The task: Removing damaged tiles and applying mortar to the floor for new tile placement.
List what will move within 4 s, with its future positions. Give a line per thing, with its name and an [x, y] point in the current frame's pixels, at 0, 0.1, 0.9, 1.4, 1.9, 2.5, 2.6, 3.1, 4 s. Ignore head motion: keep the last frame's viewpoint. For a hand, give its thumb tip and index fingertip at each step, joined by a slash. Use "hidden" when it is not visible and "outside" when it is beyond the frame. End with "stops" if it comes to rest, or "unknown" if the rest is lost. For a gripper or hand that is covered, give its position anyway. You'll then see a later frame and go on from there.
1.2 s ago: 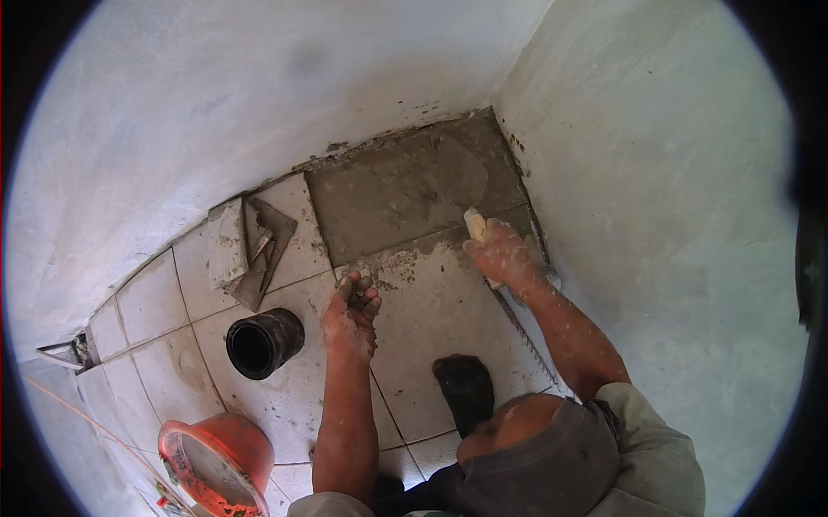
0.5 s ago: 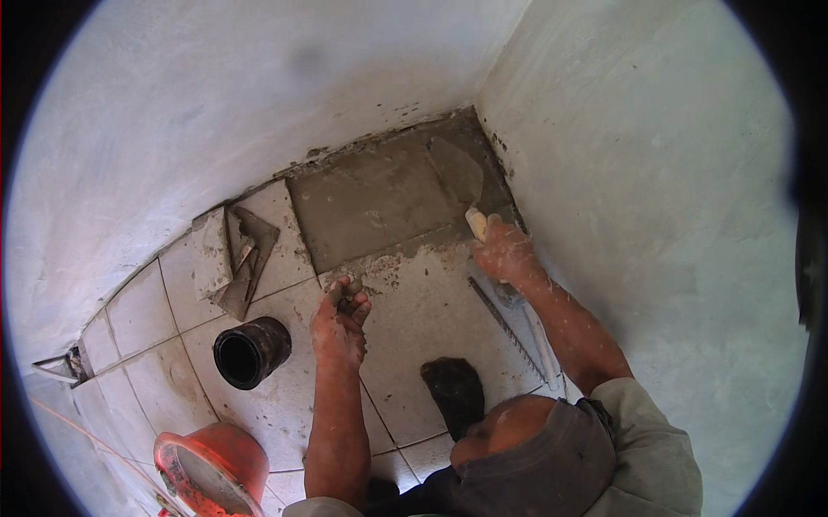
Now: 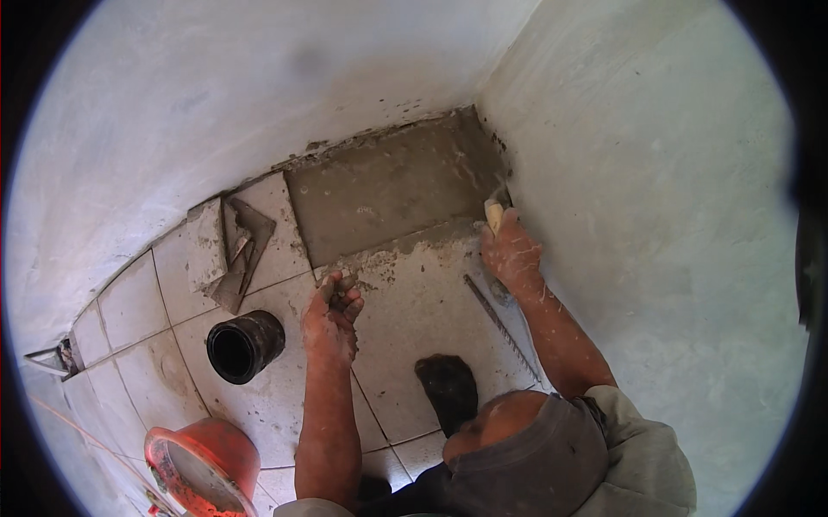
wooden-handled mortar trowel: [493, 193] [498, 194] [486, 188] [452, 193] [439, 201] [433, 201] [435, 202] [428, 198] [424, 204]
handful of gray mortar chunks: [340, 292] [334, 295] [339, 294] [342, 298] [348, 295] [350, 297] [353, 297] [355, 298] [353, 304]
left hand: [323, 282]/[334, 277] [322, 281]/[332, 277] [327, 286]/[339, 281] [328, 288]/[340, 282] [336, 285]/[348, 281] [342, 289]/[354, 286] stops
right hand: [487, 234]/[508, 220] [494, 236]/[512, 219] [477, 232]/[498, 225] [451, 236]/[471, 227] [441, 246]/[460, 231] [433, 248]/[452, 234] [434, 248]/[453, 234] [426, 252]/[446, 235] [436, 251]/[453, 235]

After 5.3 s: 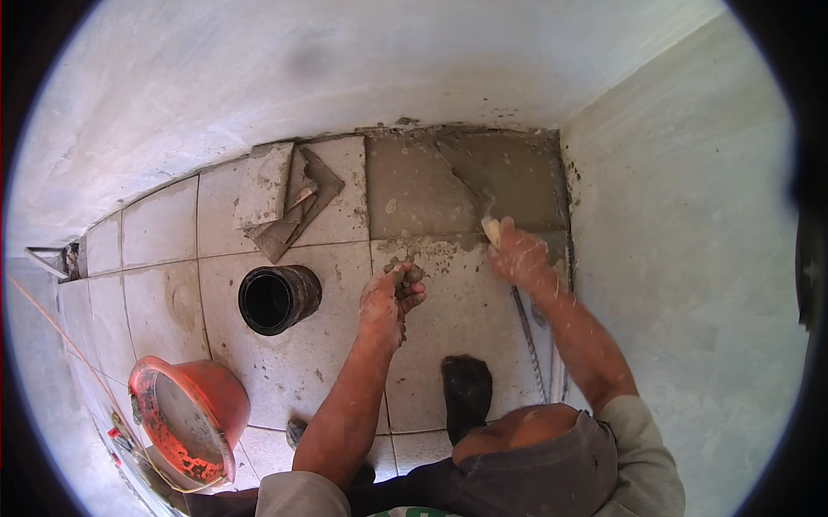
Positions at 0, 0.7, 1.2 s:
wooden-handled mortar trowel: [481, 206] [501, 158] [500, 150]
handful of gray mortar chunks: [406, 279] [386, 291] [384, 289]
left hand: [397, 267]/[406, 268] [377, 281]/[389, 279] [376, 278]/[387, 277]
right hand: [491, 248]/[506, 233] [525, 183]/[530, 166] [522, 166]/[524, 152]

